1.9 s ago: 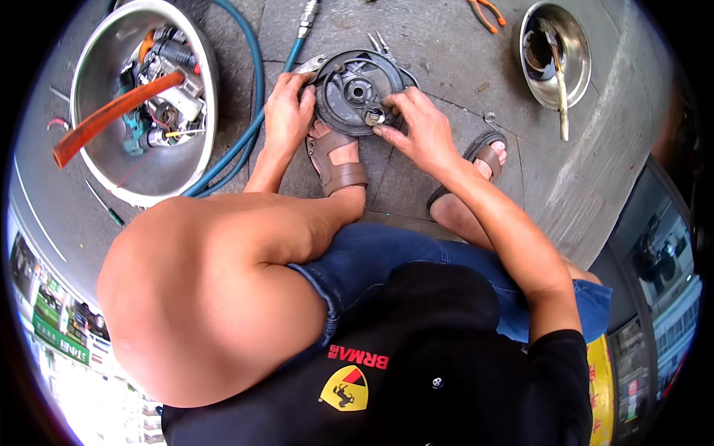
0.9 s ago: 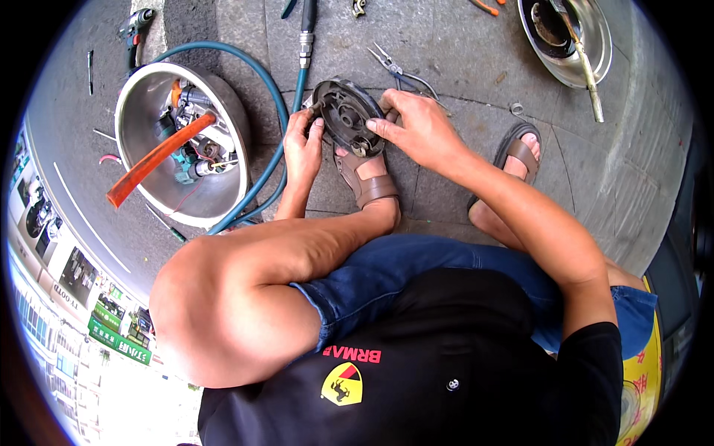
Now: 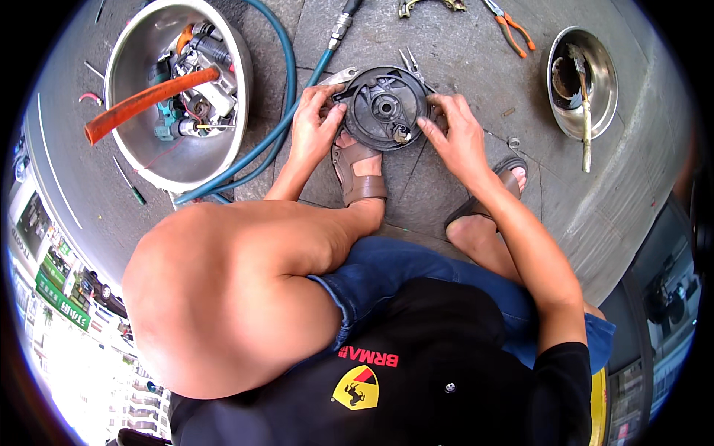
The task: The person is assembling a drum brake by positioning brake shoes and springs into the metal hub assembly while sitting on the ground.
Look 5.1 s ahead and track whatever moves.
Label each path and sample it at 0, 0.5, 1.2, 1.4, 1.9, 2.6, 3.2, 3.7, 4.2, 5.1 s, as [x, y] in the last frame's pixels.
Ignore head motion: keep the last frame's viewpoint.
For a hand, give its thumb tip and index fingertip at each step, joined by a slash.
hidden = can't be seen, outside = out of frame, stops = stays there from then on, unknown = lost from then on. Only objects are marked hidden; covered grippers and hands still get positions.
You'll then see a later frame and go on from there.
curved brass-colored brake shoe: [426, 2] [426, 2] [426, 2] [426, 2] [426, 2] outside [385, 53] [424, 79] [414, 92] [406, 92]
left hand: [341, 108]/[339, 87] [343, 110]/[343, 89] outside outside outside [399, 14]/outside [381, 73]/[378, 50] [373, 44]/[376, 31] [371, 88]/[381, 66] [370, 89]/[375, 69]
right hand: [425, 120]/[436, 101] [403, 148]/[412, 126] [287, 91]/[288, 32] [348, 101]/[345, 66] [496, 111]/[508, 114] [450, 18]/[457, 27] [431, 48]/[438, 42] [438, 89]/[450, 82] [427, 102]/[438, 94] [421, 111]/[430, 98]

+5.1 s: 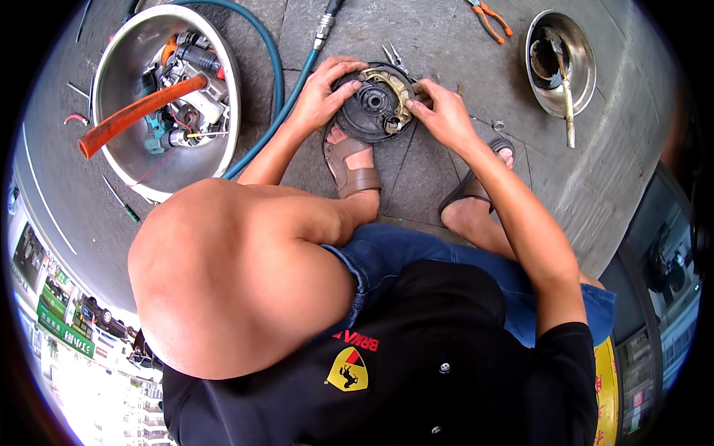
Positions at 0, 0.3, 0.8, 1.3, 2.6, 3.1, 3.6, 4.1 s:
round black drum brake backing plate: [374, 100] [374, 101] [361, 107] [362, 108] [346, 134] [334, 148] [321, 153] [313, 157]
curved brass-colored brake shoe: [395, 85] [395, 84] [381, 87] [378, 83] [314, 106] [292, 121] [281, 128] [273, 134]
left hand: [359, 85]/[363, 66] [362, 77]/[363, 65] [343, 87]/[345, 63] [355, 90]/[355, 69] [283, 77]/[308, 72] [253, 96]/[280, 87] [243, 109]/[270, 97] [232, 114]/[263, 103]
right hand: [409, 102]/[416, 90] [408, 115]/[414, 92] [390, 129]/[402, 87] [381, 127]/[394, 70] [383, 167]/[388, 23] [360, 201]/[362, 118] [376, 142]/[366, 134] [363, 145]/[363, 149]

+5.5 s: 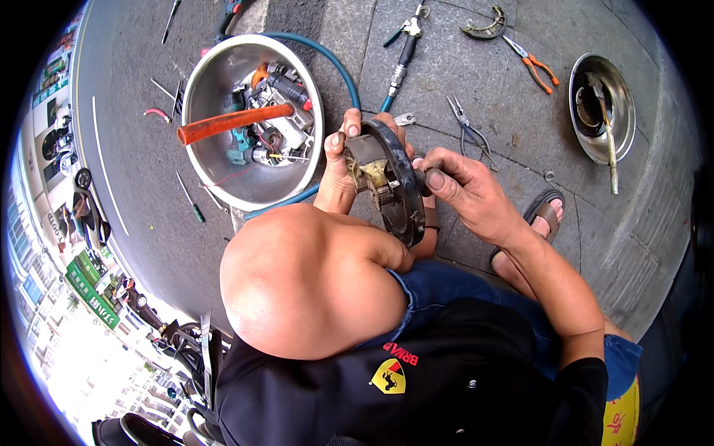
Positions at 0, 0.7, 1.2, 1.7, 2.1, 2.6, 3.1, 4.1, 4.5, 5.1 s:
round black drum brake backing plate: [394, 183] [394, 182] [394, 181] [403, 182] [400, 181] [396, 178] [395, 180] [402, 179] [411, 165] [443, 157]
curved brass-colored brake shoe: [366, 159] [365, 159] [365, 154] [372, 161] [370, 162] [366, 155] [368, 152] [372, 151] [378, 130] [395, 127]
left hand: [331, 136]/[354, 133] [327, 137]/[352, 132] [328, 131]/[355, 128] [335, 136]/[357, 131] [328, 140]/[353, 133] [331, 136]/[356, 127] [335, 139]/[360, 128] [342, 140]/[373, 123] [356, 118]/[377, 101] [377, 114]/[411, 91]
right hand: [429, 177]/[417, 179] [425, 167]/[412, 180] [429, 165]/[413, 178] [437, 177]/[423, 182] [436, 182]/[422, 181] [430, 165]/[418, 180] [427, 166]/[422, 182] [445, 160]/[428, 168] [465, 142]/[436, 143] [489, 129]/[459, 124]

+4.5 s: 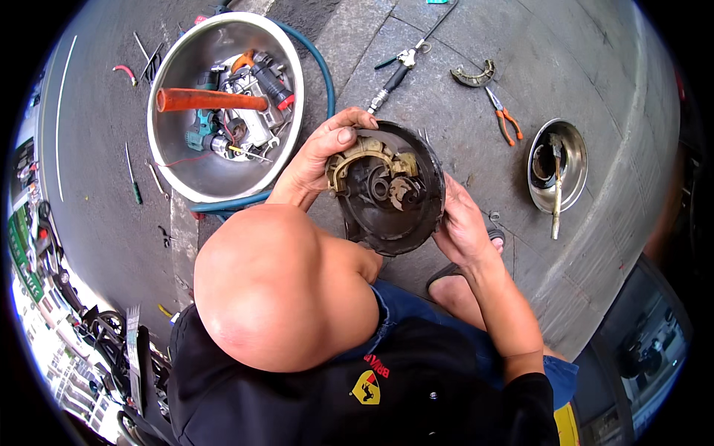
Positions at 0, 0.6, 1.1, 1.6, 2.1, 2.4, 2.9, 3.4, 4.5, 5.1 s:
round black drum brake backing plate: [387, 188] [418, 187] [466, 148] [514, 151] [514, 156] [511, 157] [495, 147] [495, 157] [457, 168] [449, 163]
curved brass-colored brake shoe: [364, 149] [387, 151] [433, 93] [486, 98] [489, 114] [488, 114] [469, 107] [466, 124] [416, 144] [409, 136]
left hand: [348, 132]/[368, 121] [379, 136]/[407, 121] [418, 56]/[457, 84] [474, 60]/[501, 90] [494, 89]/[497, 89] [490, 100]/[493, 95] [459, 95]/[479, 87] [473, 134]/[479, 98] [436, 130]/[454, 93] [428, 118]/[444, 92]
right hand: [442, 178]/[413, 173] [460, 170]/[433, 159] [499, 141]/[466, 123] [524, 140]/[496, 116] [511, 145]/[487, 125] [517, 144]/[495, 120] [512, 148]/[493, 122] [515, 139]/[501, 112] [474, 148]/[460, 125] [464, 146]/[449, 127]

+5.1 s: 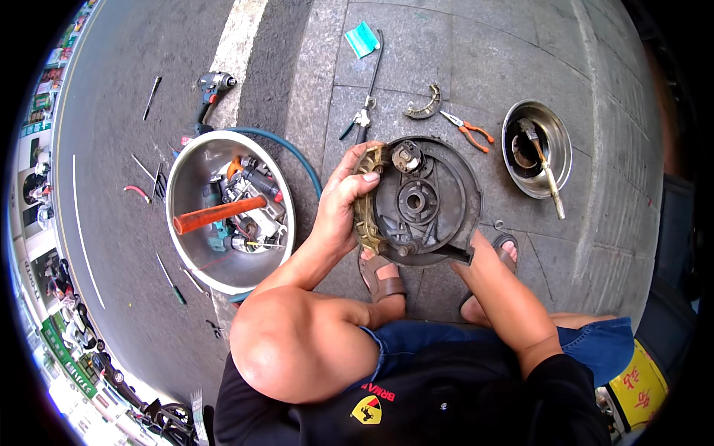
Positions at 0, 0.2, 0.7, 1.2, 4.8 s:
round black drum brake backing plate: [416, 202] [413, 198] [420, 191] [420, 191] [436, 202]
curved brass-colored brake shoe: [365, 198] [362, 196] [367, 190] [368, 191] [402, 201]
left hand: [371, 179]/[382, 147] [370, 175]/[381, 147] [375, 168]/[386, 145] [375, 170]/[388, 145] [422, 269]/[404, 128]
right hand: [423, 182]/[406, 171] [426, 175]/[407, 163] [430, 163]/[412, 152] [432, 164]/[414, 154] unknown

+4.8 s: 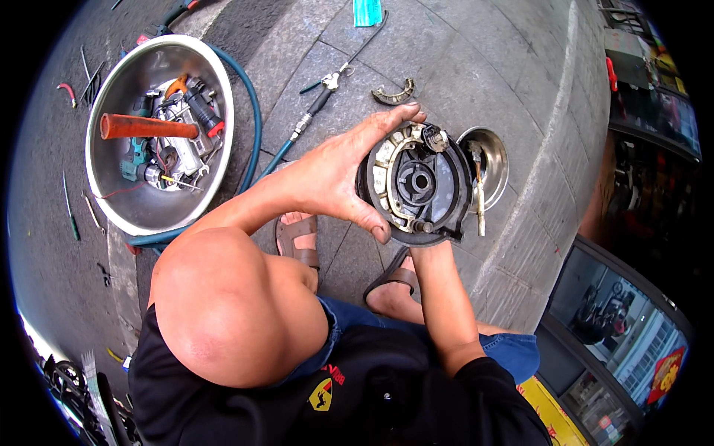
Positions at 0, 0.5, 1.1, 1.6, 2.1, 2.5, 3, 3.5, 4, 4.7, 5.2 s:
round black drum brake backing plate: [418, 182] [413, 182] [409, 183] [409, 183] [408, 181] [412, 178] [418, 180] [416, 181] [413, 182] [390, 161] [386, 156]
curved brass-colored brake shoe: [383, 171] [377, 169] [370, 173] [371, 173] [371, 174] [376, 172] [380, 171] [381, 172] [378, 169] [353, 136] [349, 141]
left hand: [380, 244]/[411, 104] [378, 246]/[401, 106] [375, 246]/[399, 114] [374, 237]/[403, 116] [373, 234]/[402, 118] [377, 236]/[400, 113] [380, 238]/[405, 117] [381, 235]/[406, 117] [382, 230]/[401, 119] [371, 166]/[360, 107] [382, 192]/[357, 106]

